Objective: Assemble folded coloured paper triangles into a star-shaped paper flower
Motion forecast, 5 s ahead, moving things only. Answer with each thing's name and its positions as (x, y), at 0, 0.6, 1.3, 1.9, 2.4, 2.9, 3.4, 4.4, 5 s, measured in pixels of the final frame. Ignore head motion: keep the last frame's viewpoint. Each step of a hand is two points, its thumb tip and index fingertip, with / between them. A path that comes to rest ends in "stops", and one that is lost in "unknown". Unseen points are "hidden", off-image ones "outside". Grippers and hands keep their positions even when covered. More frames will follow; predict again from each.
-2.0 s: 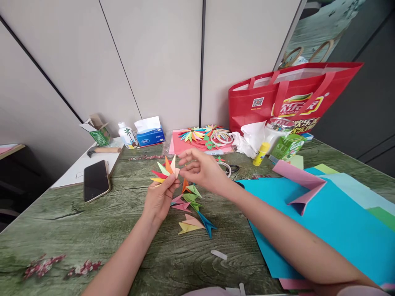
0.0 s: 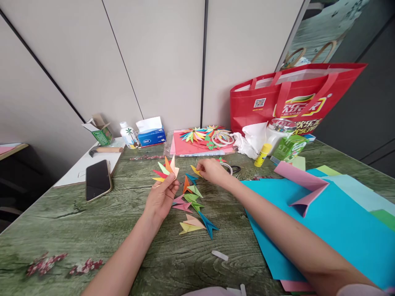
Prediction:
yellow folded paper triangle: (196, 170) (187, 166) (188, 165) hidden hidden hidden (205, 179) hidden hidden
bright blue folded paper triangle: (192, 178) (192, 178) (192, 178) (191, 178) (192, 175) (191, 170) (184, 164) (180, 167) (181, 163)
right hand: (203, 173)/(198, 172) (189, 173)/(189, 166) (192, 170)/(191, 166) (194, 174)/(193, 173) (200, 176)/(195, 177) (194, 176)/(193, 171) (185, 170)/(185, 166) (183, 174)/(184, 169) (186, 170)/(185, 169)

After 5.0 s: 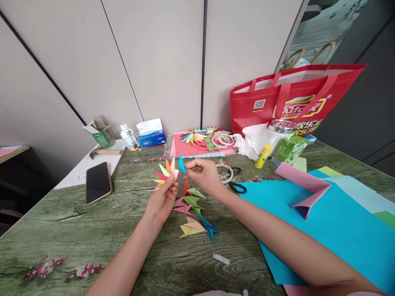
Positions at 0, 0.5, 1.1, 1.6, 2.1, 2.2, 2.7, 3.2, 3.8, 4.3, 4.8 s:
right hand: (186, 173)/(185, 171) (186, 175)/(184, 175) (185, 178)/(183, 179) (182, 175)/(181, 172) (180, 178)/(181, 175) (180, 178)/(181, 175) (181, 178)/(182, 173) (181, 177)/(181, 173) (179, 180)/(181, 175) stops

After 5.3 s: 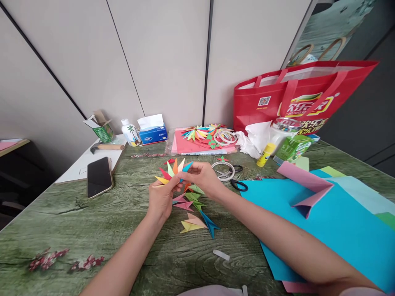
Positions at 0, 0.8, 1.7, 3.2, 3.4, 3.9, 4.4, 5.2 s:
multicoloured paper flower: (173, 172) (171, 170) (171, 170) (179, 172) (180, 170) (176, 169) (173, 170) (181, 162)
bright blue folded paper triangle: (186, 168) (187, 167) (186, 167) (196, 168) (198, 165) (190, 165) (185, 167) (194, 157)
left hand: (181, 176)/(178, 179) (181, 176)/(181, 178) (179, 175)/(179, 178) (189, 181)/(188, 185) (188, 180)/(189, 182) (184, 176)/(184, 178) (181, 175)/(181, 180) (175, 170)/(179, 172)
right hand: (179, 178)/(182, 175) (181, 169)/(187, 175) (178, 171)/(184, 172) (182, 174)/(188, 172) (183, 174)/(188, 169) (183, 174)/(186, 166) (180, 175)/(185, 174) (186, 164)/(191, 165)

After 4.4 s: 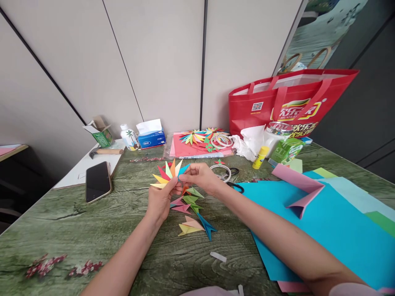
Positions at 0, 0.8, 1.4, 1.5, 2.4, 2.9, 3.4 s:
multicoloured paper flower: (170, 174) (179, 166) (178, 171) (179, 171) (174, 176) (163, 180) (159, 178)
bright blue folded paper triangle: (183, 171) (191, 161) (187, 164) (186, 164) (178, 167) (162, 173) (161, 172)
white tape roll: (220, 173) (220, 173) (220, 173) (220, 173) (215, 174) (199, 166) (189, 179)
left hand: (178, 178)/(179, 183) (173, 174)/(177, 176) (180, 179)/(179, 181) (179, 178)/(179, 179) (176, 177)/(174, 174) (168, 178)/(154, 171) (181, 184)/(181, 171)
right hand: (178, 178)/(183, 178) (183, 167)/(188, 169) (181, 178)/(189, 172) (181, 178)/(188, 174) (223, 187)/(217, 182) (202, 165)/(204, 169) (189, 179)/(191, 179)

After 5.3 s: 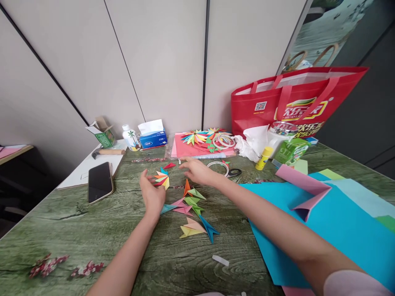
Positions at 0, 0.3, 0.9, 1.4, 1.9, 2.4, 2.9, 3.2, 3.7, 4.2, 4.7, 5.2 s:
multicoloured paper flower: (162, 178) (161, 180) (163, 171) (161, 168) (138, 165) (151, 167) (166, 173) (165, 173) (171, 175) (167, 173) (169, 174) (174, 176)
bright blue folded paper triangle: (164, 172) (164, 168) (164, 161) (170, 158) (146, 156) (161, 161) (176, 167) (175, 167) (181, 169) (176, 167) (180, 169) (185, 171)
pale blue folded paper triangle: hidden (161, 196) (161, 196) (160, 196) (159, 197) (180, 174) (194, 175) (190, 177) (188, 175) (191, 186) stops
small white piece of tape: (180, 162) (176, 159) (169, 154) (182, 158) (159, 183) (182, 164) (193, 160) (191, 159) (192, 156) (189, 168) (188, 169) hidden
left hand: (160, 186)/(148, 170) (148, 183)/(138, 178) (148, 176)/(140, 175) (169, 173)/(170, 172) (147, 166)/(149, 166) (160, 170)/(162, 169) (172, 176)/(175, 175) (171, 175)/(173, 175) (179, 178)/(181, 177) (173, 176)/(175, 175) (177, 178)/(177, 177) (181, 180)/(181, 180)
right hand: (188, 173)/(179, 170) (166, 171)/(165, 171) (163, 168)/(166, 155) (168, 165)/(180, 152) (168, 198)/(156, 197) (184, 179)/(180, 175) (198, 175)/(193, 173) (197, 172)/(190, 174) (189, 175)/(191, 161) (189, 172)/(190, 166) (190, 171)/(188, 170) (190, 176)/(191, 160)

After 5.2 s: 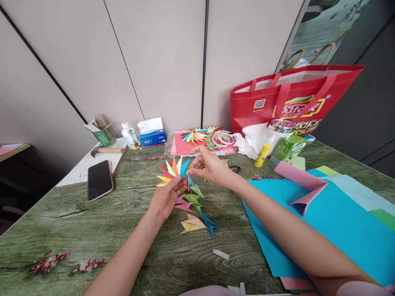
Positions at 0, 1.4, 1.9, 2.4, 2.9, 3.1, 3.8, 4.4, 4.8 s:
right hand: (190, 173)/(191, 157) (195, 175)/(189, 157) (195, 175)/(190, 156) (194, 175)/(191, 155) (194, 176)/(190, 156) (194, 177)/(190, 156) (195, 178)/(185, 156) (185, 171)/(186, 170) (186, 174)/(185, 176)

